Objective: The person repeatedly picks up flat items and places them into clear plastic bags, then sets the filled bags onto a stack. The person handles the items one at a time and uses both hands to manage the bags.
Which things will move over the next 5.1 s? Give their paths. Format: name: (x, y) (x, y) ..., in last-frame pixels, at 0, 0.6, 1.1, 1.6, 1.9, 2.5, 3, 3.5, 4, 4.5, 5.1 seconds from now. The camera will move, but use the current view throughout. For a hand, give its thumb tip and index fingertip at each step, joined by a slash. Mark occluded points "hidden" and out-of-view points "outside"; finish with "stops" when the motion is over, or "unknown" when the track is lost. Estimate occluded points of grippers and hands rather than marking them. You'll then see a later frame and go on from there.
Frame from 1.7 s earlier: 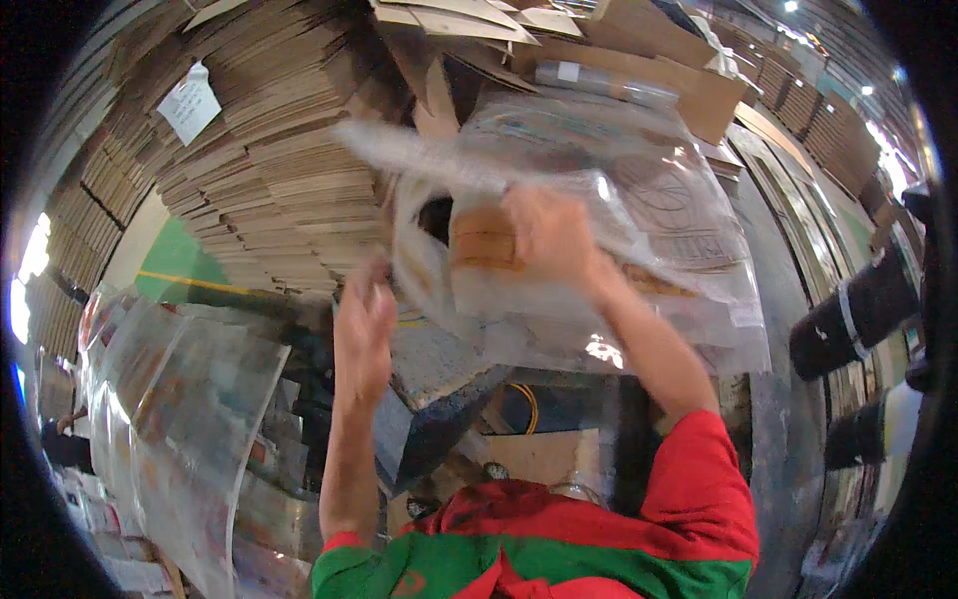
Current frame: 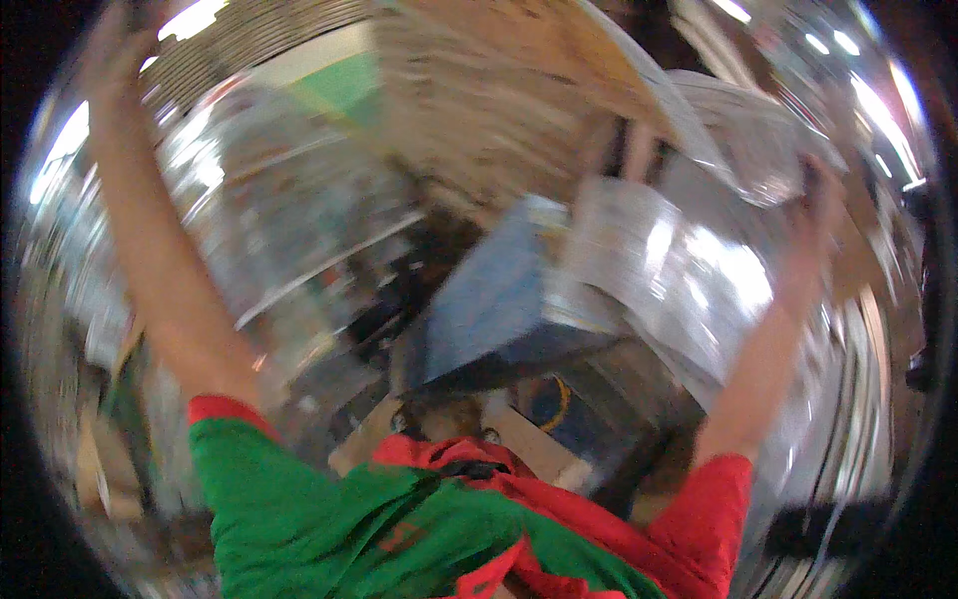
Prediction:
clear sheet with large brown printing plate: (644, 82) (334, 247) (259, 212) (271, 238) (271, 238) (271, 238) (271, 238) hidden hidden hidden hidden
clear sheet with red patch and tan labels: hidden hidden hidden hidden (611, 228) (703, 262) (708, 280) (643, 191) (560, 117) (352, 151) (244, 211)
left hand: (162, 3)/outside (143, 286)/(140, 282) (153, 287)/(156, 288) (193, 319)/(186, 322) (235, 292)/(224, 291) (540, 273)/(534, 214) (590, 221)/(574, 171) (497, 53)/(500, 36) (276, 42)/(281, 25) (158, 170)/(159, 159) (145, 296)/(141, 280)
right hand: (794, 167)/(796, 147) (389, 92)/(401, 67) (309, 153)/(316, 144) (388, 249)/(397, 242) (522, 276)/(537, 268) (632, 272)/(638, 254) (700, 391)/(710, 397) (764, 355)/(761, 354) (727, 318)/(731, 315) (525, 165)/(540, 159) (314, 185)/(319, 185)

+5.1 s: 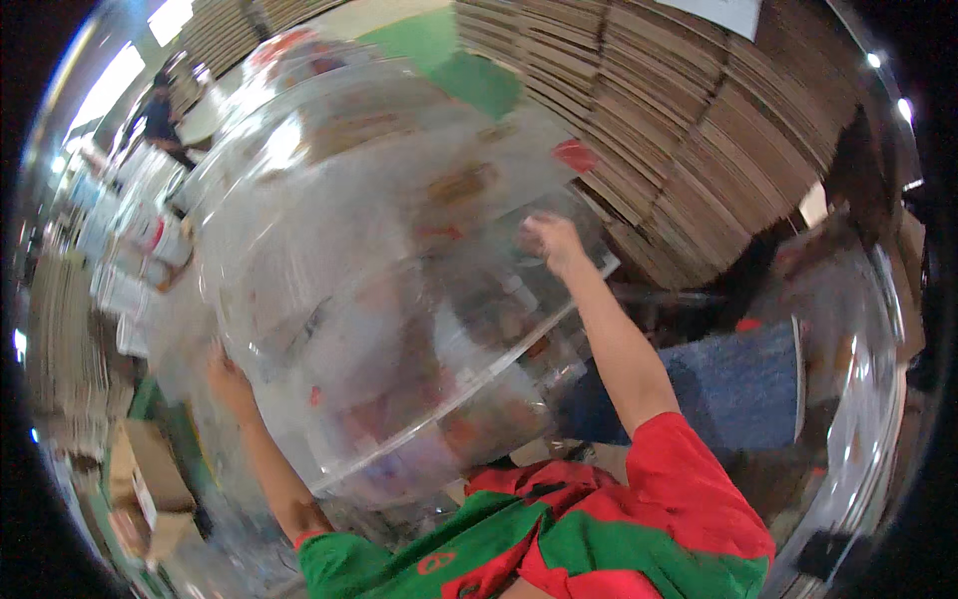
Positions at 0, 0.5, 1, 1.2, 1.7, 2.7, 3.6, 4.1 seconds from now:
clear sheet with red patch and tan labels: (374, 225) (409, 214) (409, 214) (409, 214) (409, 214) hidden hidden hidden
long paint-stained metal trough: (696, 389) (696, 389) (696, 389) (714, 380) (691, 407) (565, 554) (583, 569) (551, 528)
left hand: (225, 361)/(214, 338) (317, 348)/(310, 328) (704, 414)/(703, 383) (774, 418)/(784, 379) (725, 485)/(727, 441) outside outside outside
right hand: (528, 220)/(527, 217) (751, 389)/(750, 377) (799, 438)/(792, 434) (791, 410)/(782, 407) (763, 459)/(760, 450) (689, 534)/(688, 523) outside (637, 441)/(623, 431)

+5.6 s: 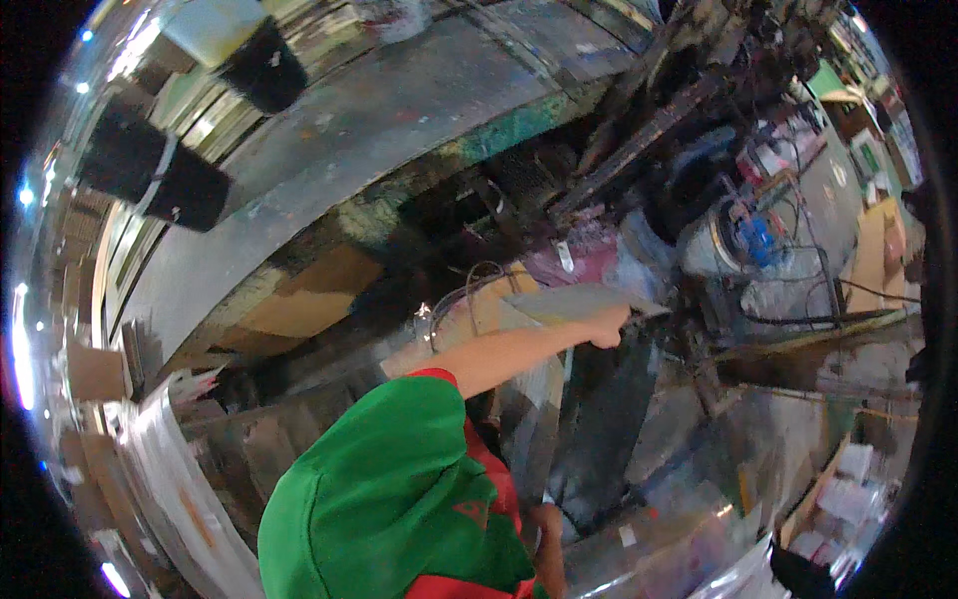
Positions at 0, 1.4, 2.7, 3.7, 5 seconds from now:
long paint-stained metal trough: (591, 412) (485, 299) (301, 207) (274, 193) (281, 158)
left hand: (607, 331)/(612, 318) (424, 335)/(445, 357) (382, 283)/(439, 275) (340, 196)/(356, 176) (258, 242)/(277, 226)
right hand: (529, 508)/(533, 512) (474, 450)/(476, 451) (315, 270)/(341, 268) (284, 133)/(289, 130) (281, 190)/(282, 185)

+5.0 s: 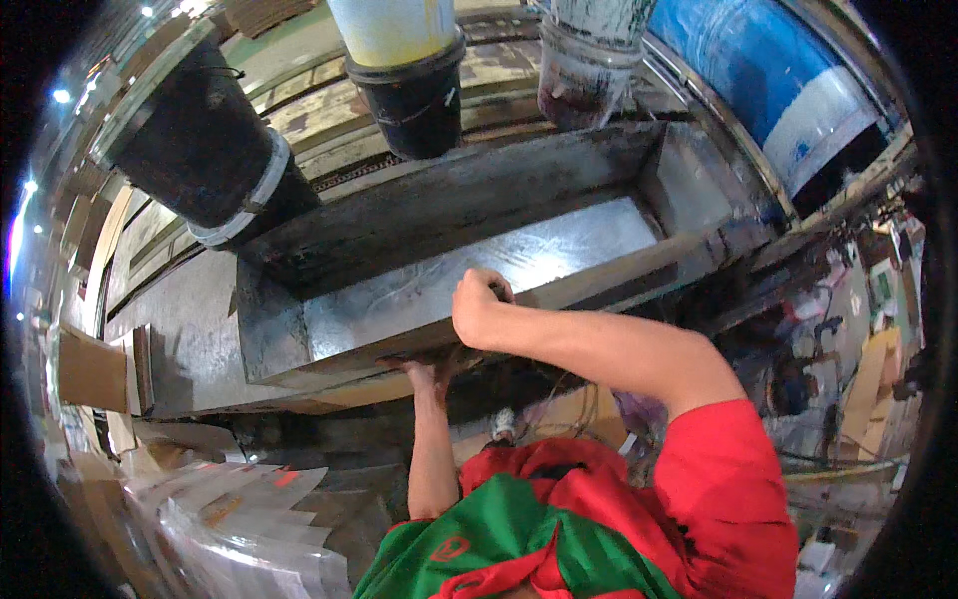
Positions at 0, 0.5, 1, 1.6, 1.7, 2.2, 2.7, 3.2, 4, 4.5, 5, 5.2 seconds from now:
long paint-stained metal trough: (472, 262) (444, 246) stops
left hand: (396, 346)/(420, 327) (416, 448)/(433, 412) (482, 548)/(450, 554) outside outside outside outside outside unknown
right hand: (494, 328)/(491, 318) (448, 471)/(427, 450) (463, 542)/(455, 559) (215, 556)/(200, 516) (205, 510)/(213, 473) (118, 553)/(113, 537) (509, 451)/(490, 403) (565, 470)/(547, 456) outside outside outside outside

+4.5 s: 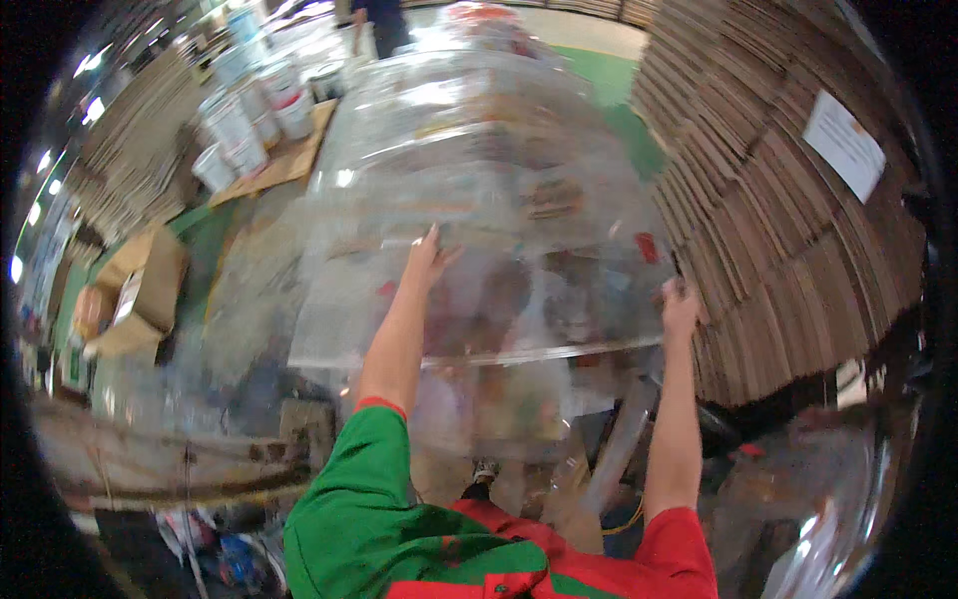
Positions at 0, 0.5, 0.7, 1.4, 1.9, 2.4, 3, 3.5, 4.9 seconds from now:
narrow clear sheet with blue text and orange stripe: (486, 232) (499, 210) stops
long clear sheet with ochre patches and red corner: hidden hidden (829, 526) (829, 526) (829, 526) (829, 516) hidden (849, 517) (541, 314)
left hand: (431, 222)/(439, 223) (474, 275)/(471, 267) (556, 359)/(562, 375) (757, 540)/(744, 540) (689, 533)/(675, 536) (545, 494)/(536, 485) (821, 558)/(849, 532) (859, 486)/(873, 475) (351, 281)/(355, 278)
right hand: (666, 289)/(667, 289) (654, 577)/(654, 578) outside (790, 586)/(794, 585) (829, 552)/(837, 550) (834, 542)/(838, 540) unknown

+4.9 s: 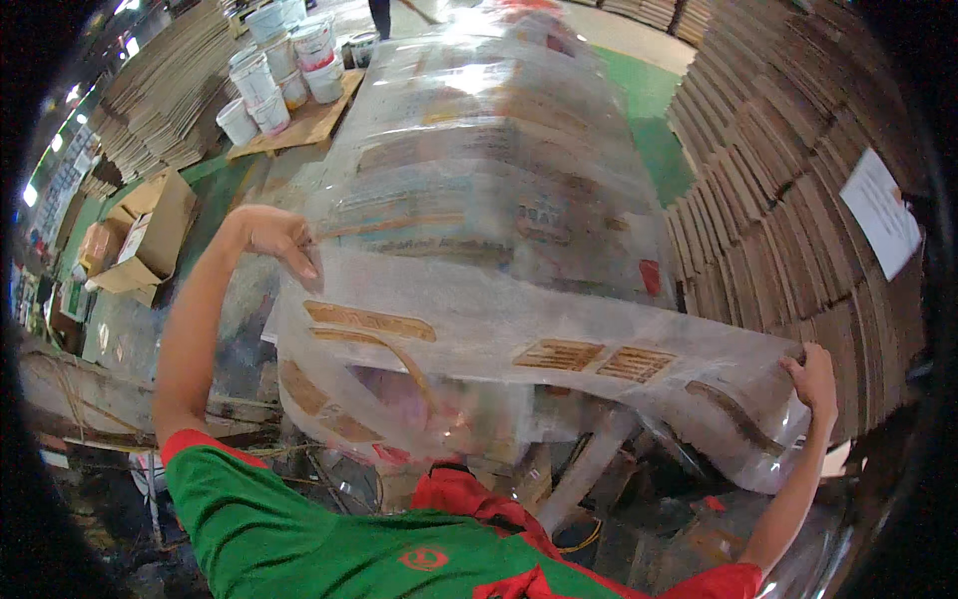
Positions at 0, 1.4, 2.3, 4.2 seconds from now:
long clear sheet with ochre patches and red corner: (501, 344) (517, 251) stops
clear sheet with two long orange strips: outside outside outside (817, 580)
left hand: (310, 277)/(319, 272) (380, 202)/(338, 183) (590, 464)/(592, 442) unknown
right hand: (787, 361)/(800, 351) (596, 448)/(610, 439) outside outside

